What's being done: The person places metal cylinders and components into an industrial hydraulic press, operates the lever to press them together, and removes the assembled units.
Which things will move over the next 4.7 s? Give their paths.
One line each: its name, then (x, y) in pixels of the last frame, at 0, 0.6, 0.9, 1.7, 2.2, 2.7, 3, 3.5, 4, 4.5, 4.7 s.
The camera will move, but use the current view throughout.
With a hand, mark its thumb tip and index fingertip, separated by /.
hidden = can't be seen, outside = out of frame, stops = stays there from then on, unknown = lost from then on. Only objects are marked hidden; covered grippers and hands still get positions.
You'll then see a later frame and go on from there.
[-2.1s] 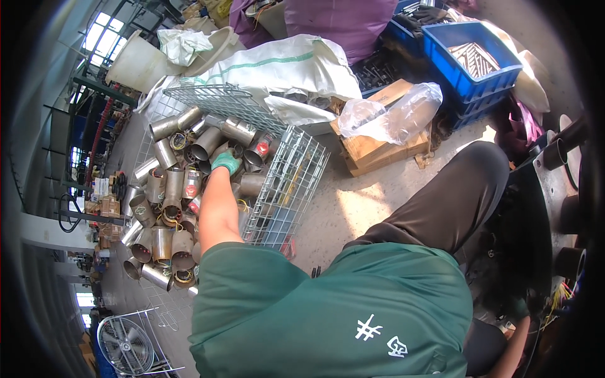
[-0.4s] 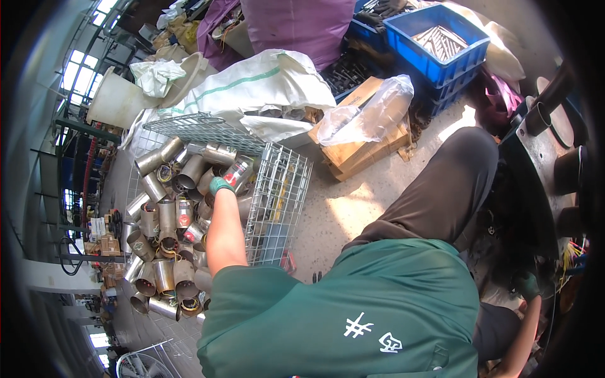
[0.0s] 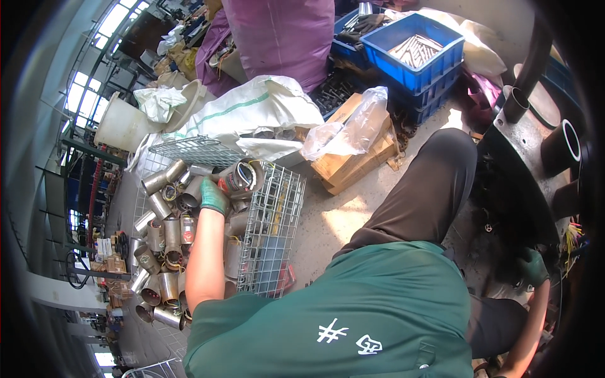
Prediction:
shiny steel motor housing with wires: (238, 180) (510, 132) (539, 232) (533, 230) (544, 229) hidden hidden hidden (576, 132) hidden hidden
left hand: (213, 174)/(221, 170) (513, 107)/(527, 118) (541, 211)/(541, 222) (533, 227)/(543, 197) (544, 176)/(546, 187) (541, 190)/(544, 194) (542, 206)/(543, 207) (544, 214)/(544, 212) (544, 219)/(543, 218) stops
right hand: (520, 258)/(519, 249) (519, 230)/(551, 204) (529, 234)/(558, 229) (548, 243)/(539, 229) (555, 244)/(557, 233) unknown

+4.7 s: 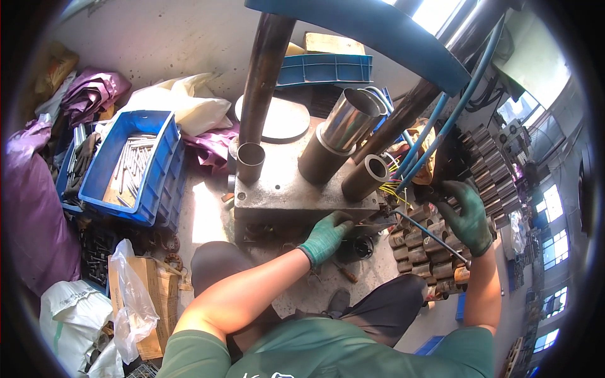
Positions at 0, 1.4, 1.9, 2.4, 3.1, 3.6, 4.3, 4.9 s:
thick-walled dark steel sleeve: (365, 178) (351, 184) (369, 128) (344, 67) (352, 75) (366, 84) (378, 82) (370, 84)
press lever with ball knob: (435, 237) (427, 204) (424, 205) (418, 208) (420, 217) (423, 233) stops
left hand: (350, 225)/(351, 220) (358, 197)/(346, 170) (377, 146)/(358, 97) (361, 73)/(347, 38) (372, 90)/(355, 37) (349, 144)/(315, 103) (365, 137)/(341, 99) (363, 141)/(337, 100)
right hand: (443, 207)/(448, 186) (472, 186)/(490, 191) (475, 201)/(484, 204) (476, 202)/(484, 204) (474, 218)/(477, 213) (407, 159)/(442, 129) (370, 82)/(394, 62) (367, 83)/(379, 60)

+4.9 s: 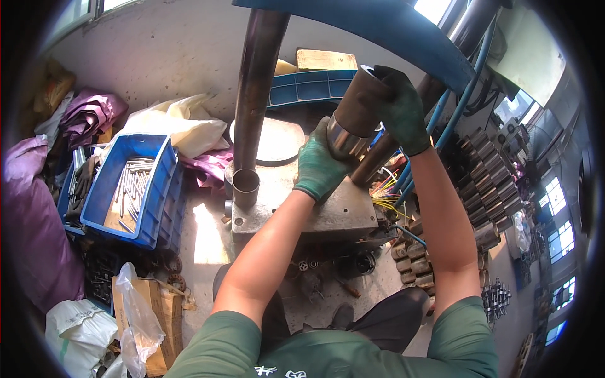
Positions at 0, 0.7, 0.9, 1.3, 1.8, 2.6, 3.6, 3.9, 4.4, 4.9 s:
thin-walled small steel tube: (245, 188) (245, 188) (244, 185) (243, 179) (383, 109) (366, 75) (348, 78) (343, 79) (338, 85) (340, 96)
press lever with ball knob: (421, 242) (421, 242) (421, 242) (420, 240) (409, 238) (398, 261) stops
left hand: (357, 161)/(330, 120) (336, 163)/(313, 127) (290, 161)/(265, 132) (259, 189)/(229, 165) (375, 123)/(357, 82) (369, 90)/(338, 72) (355, 93)/(330, 75) (346, 94)/(319, 71) (342, 97)/(313, 74) (343, 112)/(313, 83)
right hand: (359, 102)/(371, 77) (358, 128)/(366, 94) (415, 173)/(413, 155) (447, 270)/(446, 257) (434, 277)/(432, 264) (420, 301)/(424, 302) (423, 303)/(428, 302) (422, 300)/(426, 303) stops

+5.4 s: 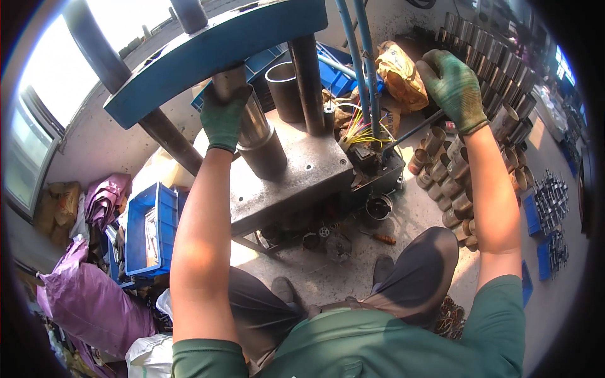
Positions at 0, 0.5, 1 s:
thin-walled small steel tube: (230, 84) (260, 80) (231, 174)
press lever with ball knob: (419, 128) (411, 120) (424, 147)
left hand: (250, 87)/(220, 85) (281, 94)/(238, 66) (244, 173)/(215, 160)
right hand: (421, 64)/(427, 60) (430, 56)/(415, 39) (458, 111)/(448, 96)

